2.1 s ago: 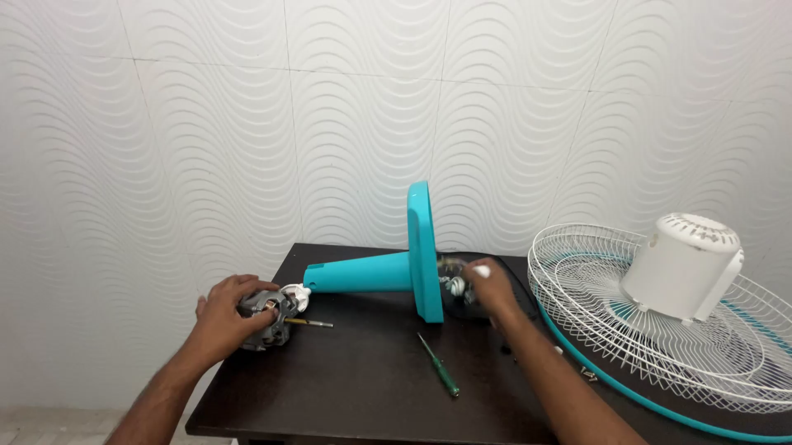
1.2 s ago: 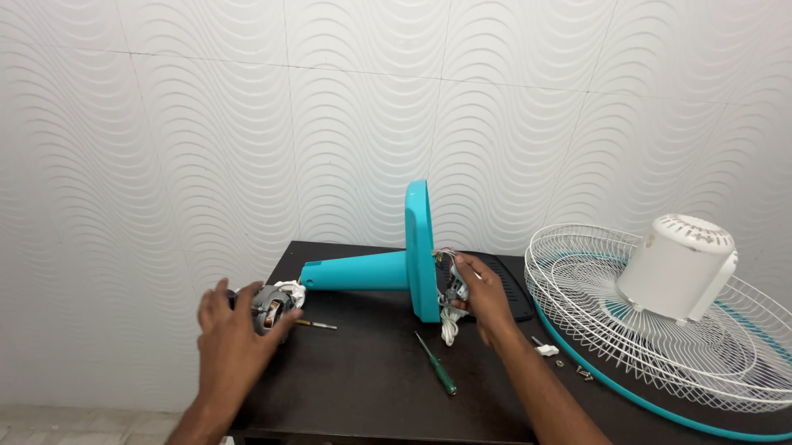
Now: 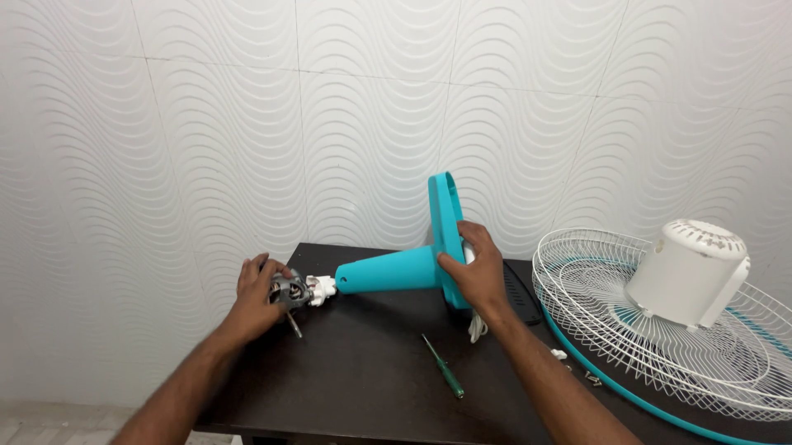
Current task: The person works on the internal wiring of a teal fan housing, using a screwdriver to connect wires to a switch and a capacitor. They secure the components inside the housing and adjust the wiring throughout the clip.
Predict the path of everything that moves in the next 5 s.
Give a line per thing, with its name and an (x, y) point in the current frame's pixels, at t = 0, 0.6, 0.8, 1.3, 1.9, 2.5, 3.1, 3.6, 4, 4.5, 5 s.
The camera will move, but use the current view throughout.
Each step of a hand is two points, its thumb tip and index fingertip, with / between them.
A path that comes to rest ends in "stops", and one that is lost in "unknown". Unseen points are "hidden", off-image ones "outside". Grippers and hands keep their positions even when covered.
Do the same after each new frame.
teal fan base housing: (436, 251) (444, 253) (445, 252) (442, 243) (441, 255) (416, 265) (406, 273) (391, 262) (376, 257) (377, 263) (384, 272)
gray metal fan motor: (287, 292) (292, 273) (300, 265) (312, 259) (300, 263) stops
white cylindrical capacitor: (469, 253) (477, 271) (473, 272) (456, 281) (436, 296) (400, 348) (391, 365) stops
four-button switch assembly: hidden hidden hidden (454, 244) hidden hidden (420, 366) stops
bundled white power cord: (478, 325) (478, 325) (478, 325) (478, 325) (478, 325) (478, 325) (449, 360) (454, 339) (456, 335) (444, 321) (451, 322)
left hand: (286, 308)/(288, 276) (278, 271)/(288, 264) (290, 266)/(298, 254) (315, 280)/(319, 248) (351, 262)/(357, 246) (380, 311)/(386, 303) (372, 313)/(373, 294) (360, 308)/(365, 293) (348, 302)/(346, 284) (342, 295)/(341, 282) (343, 294)/(342, 278)
right hand: (441, 256)/(451, 225) (449, 272)/(454, 245) (447, 273)/(452, 250) (427, 279)/(434, 258) (393, 287)/(409, 262) (378, 349)/(395, 288) (447, 347)/(453, 333) (457, 354)/(455, 328) (462, 350)/(459, 332) (446, 322)/(447, 304) (433, 389)/(445, 358)

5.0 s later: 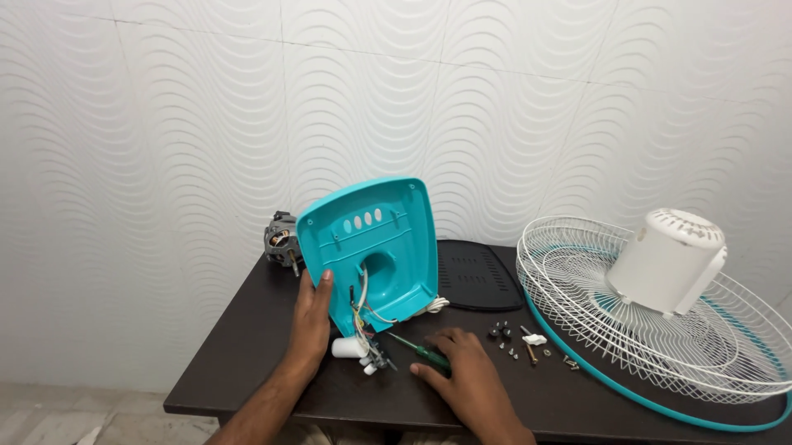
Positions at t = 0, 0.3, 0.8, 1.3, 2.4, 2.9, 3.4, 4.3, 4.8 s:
green screwdriver: (427, 355) (438, 348) (454, 352) (406, 346) (452, 337) (452, 336) (468, 298) (477, 290) (479, 291)
white cylindrical capacitor: (349, 347) (349, 347) (346, 354) (357, 359) (395, 319) (406, 317) (419, 291) (433, 290) (435, 290)
four-button switch assembly: (376, 356) (376, 356) (376, 356) (380, 360) (411, 322) (401, 331) (392, 339) (386, 343) (400, 343)
left hand: (327, 273)/(326, 258) (328, 274)/(321, 264) (354, 366)/(343, 327) (364, 364)/(349, 346) (379, 314)/(387, 319) (394, 317)/(398, 316) (360, 329)/(345, 325) (370, 350)/(353, 347) (372, 363)/(362, 343)
right hand: (416, 369)/(429, 340) (437, 352)/(446, 346) (437, 346)/(454, 366) (389, 363)/(402, 353) (416, 333)/(415, 333) (410, 334)/(416, 315) (425, 299)/(442, 307) (435, 290)/(448, 297) (437, 288)/(447, 296)

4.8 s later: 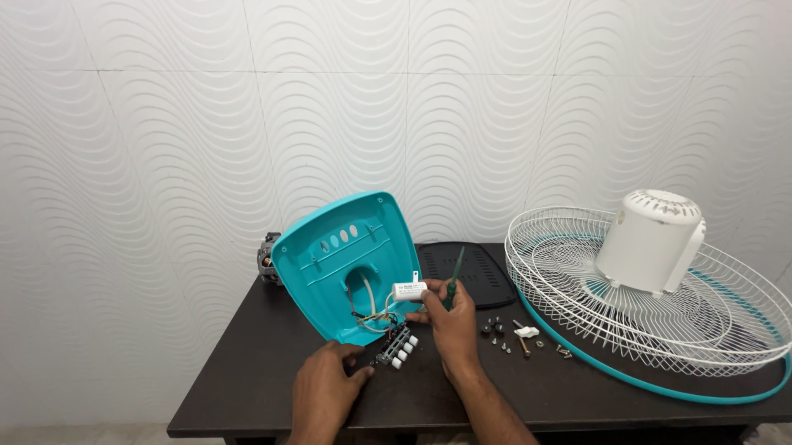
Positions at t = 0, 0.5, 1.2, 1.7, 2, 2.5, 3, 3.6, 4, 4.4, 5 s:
green screwdriver: (452, 288) (457, 292) (440, 296) (428, 301) (425, 308) (414, 273) (411, 252) (404, 238) (403, 237) stops
white cylindrical capacitor: (410, 292) (417, 297) (397, 306) (388, 303) (387, 309) (350, 300) stops
four-button switch assembly: (396, 347) (377, 355) (356, 300) (349, 281) (349, 283) (353, 276) (352, 261) (346, 249) stops
left hand: (369, 370)/(359, 351) (354, 342)/(352, 348) (320, 314)/(339, 312) (309, 302)/(325, 300) (306, 300)/(324, 299) (311, 292)/(329, 291) (330, 279)/(331, 263) (322, 271)/(315, 269) (323, 270)/(309, 266) (342, 229)/(324, 183) (347, 238)/(335, 207)
right hand: (426, 290)/(436, 297) (435, 293)/(438, 301) (410, 303)/(419, 305) (395, 312)/(415, 312) (391, 316)/(402, 316) (377, 281)/(404, 290) (374, 261)/(403, 270) (367, 247)/(392, 259) (362, 243)/(389, 253) (364, 241)/(391, 252) (359, 236)/(382, 246)

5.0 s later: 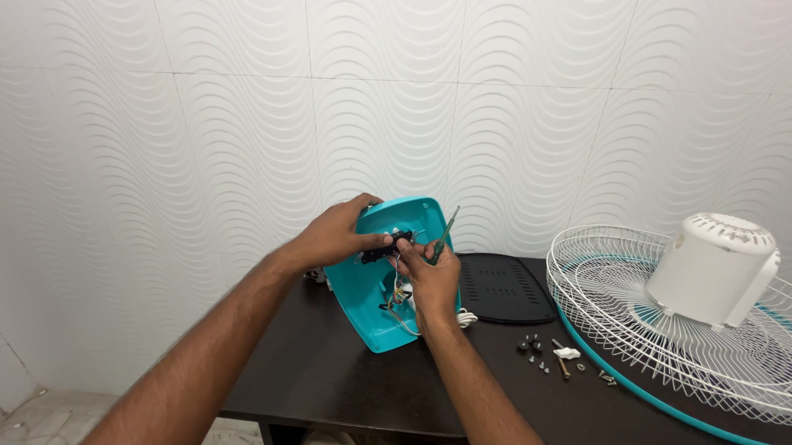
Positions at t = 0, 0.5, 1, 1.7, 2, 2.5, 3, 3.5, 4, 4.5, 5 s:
green screwdriver: (442, 242) (440, 240) (434, 235) (459, 259) (455, 249) (435, 234) (460, 286) (466, 288) (464, 295) (461, 299) (464, 312)
four-button switch assembly: (386, 247) (384, 246) (381, 243) (377, 244) (380, 241) (387, 242) (413, 301) (412, 305) (401, 297) stops
left hand: (391, 241)/(381, 209) (395, 249)/(379, 206) (390, 251)/(377, 214) (389, 245)/(378, 214) (389, 245)/(380, 210) (388, 259)/(375, 193) (385, 320)/(374, 309) (399, 345)/(383, 314) (380, 327)/(376, 316) (370, 323)/(370, 314) (368, 323)/(367, 312)
right hand: (402, 239)/(424, 252) (401, 238)/(424, 251) (398, 234)/(419, 246) (435, 252)/(437, 267) (424, 246)/(443, 269) (399, 241)/(407, 247) (430, 304)/(432, 289) (434, 302)/(430, 286) (424, 296)/(423, 289) (419, 299)/(423, 290) (421, 304)/(425, 283)

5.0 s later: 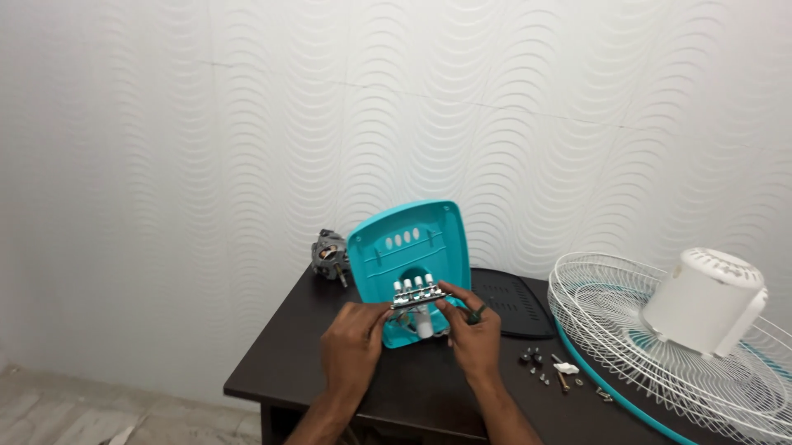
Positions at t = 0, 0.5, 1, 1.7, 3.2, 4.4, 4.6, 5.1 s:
green screwdriver: (475, 314) (480, 265) (467, 249) (464, 240) (452, 303) (595, 387) (612, 408) (560, 382)
four-button switch assembly: (417, 294) (416, 262) (411, 248) (408, 243) stops
left hand: (387, 315)/(388, 304) (393, 248)/(382, 230) (415, 260)/(396, 202) (415, 259)/(399, 214) (417, 242)/(401, 207) (422, 241)/(407, 204) (419, 243)/(404, 209) (420, 244)/(402, 211)
right hand: (436, 302)/(441, 284) (438, 263)/(440, 257) (427, 246)/(429, 243) (423, 237)/(434, 235) (436, 291)/(443, 298) (565, 376)/(565, 366) (582, 397)/(584, 388) (545, 386)/(552, 374)

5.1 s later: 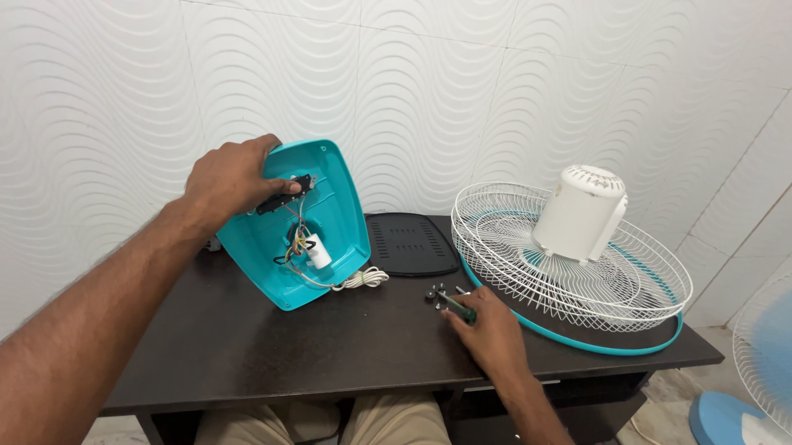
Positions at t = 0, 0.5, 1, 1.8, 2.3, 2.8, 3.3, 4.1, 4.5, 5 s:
green screwdriver: (460, 309) (443, 308) (438, 269) (340, 183) (335, 184) (339, 184) (320, 188) (328, 186) (319, 193) (327, 180)
right hand: (447, 316)/(454, 303) (452, 321)/(449, 306) (405, 264)/(407, 256) (315, 185)/(317, 180) (315, 186)/(318, 181) (315, 186)/(316, 185) (317, 186)/(323, 186) (306, 188)/(328, 191) (326, 195)/(316, 177) (316, 183)/(322, 187)

